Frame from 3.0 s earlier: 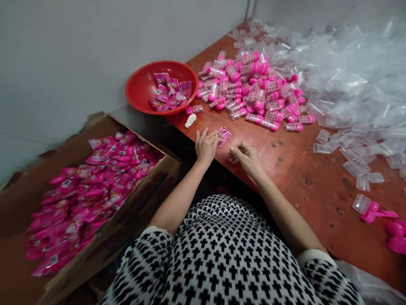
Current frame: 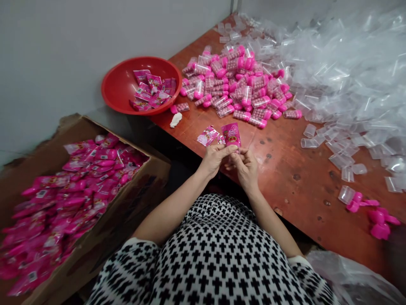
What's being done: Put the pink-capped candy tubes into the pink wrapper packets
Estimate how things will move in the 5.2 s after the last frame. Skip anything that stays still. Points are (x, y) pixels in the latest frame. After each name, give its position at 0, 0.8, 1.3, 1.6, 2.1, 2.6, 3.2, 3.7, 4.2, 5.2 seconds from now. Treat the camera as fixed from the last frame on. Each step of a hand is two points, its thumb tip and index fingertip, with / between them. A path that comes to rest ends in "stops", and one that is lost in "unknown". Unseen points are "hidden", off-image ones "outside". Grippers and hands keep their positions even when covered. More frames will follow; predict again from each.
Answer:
pink wrapper packet: (231, 135) (143, 137) hidden hidden hidden hidden hidden hidden hidden hidden
pink wrapper packet: (223, 144) (223, 144) (224, 142) (231, 145) (230, 150) (223, 146) (215, 141) (216, 141) (216, 142) (228, 137)
pink-capped candy tube: (232, 152) (138, 140) hidden hidden hidden hidden hidden hidden hidden hidden
pink-capped candy tube: (258, 122) (258, 122) (258, 122) (258, 122) (254, 120) (257, 140) (245, 140) (232, 143) (228, 156) (231, 158)
left hand: (238, 146)/(235, 152) (147, 141)/(170, 137) (225, 147)/(228, 144) (231, 152)/(228, 141) (230, 148)/(227, 150) (221, 142)/(219, 144) (214, 139)/(214, 142) (220, 144)/(220, 147) (219, 141)/(219, 146) (236, 148)/(232, 157)
right hand: (233, 153)/(235, 152) (220, 148)/(224, 150) (239, 145)/(239, 147) (233, 139)/(238, 133) (251, 124)/(252, 117) (265, 137)/(271, 142) (241, 144)/(244, 143) (231, 149)/(235, 147) (227, 162)/(231, 161) (230, 158)/(235, 158)

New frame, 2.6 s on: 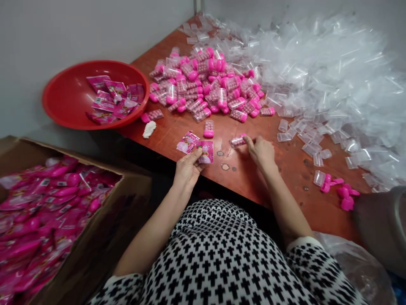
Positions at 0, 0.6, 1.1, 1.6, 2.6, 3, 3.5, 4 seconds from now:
pink wrapper packet: (205, 152) (196, 148) (196, 148) (197, 149) (209, 143) (201, 141) (190, 145) (93, 159)
pink-capped candy tube: (239, 141) (226, 143) (212, 149) (211, 162) (214, 164) (213, 159) (204, 161) (98, 163)
left hand: (202, 148)/(200, 151) (194, 146)/(195, 149) (201, 151)/(203, 154) (200, 148)/(200, 152) (218, 154)/(216, 162) (212, 151)/(212, 155) (202, 152)/(204, 158) (111, 163)/(141, 154)
right hand: (245, 136)/(252, 141) (223, 148)/(226, 146) (213, 154)/(217, 151) (211, 168)/(215, 166) (214, 164)/(219, 162) (218, 165)/(218, 161) (209, 166)/(214, 165) (201, 161)/(207, 159)

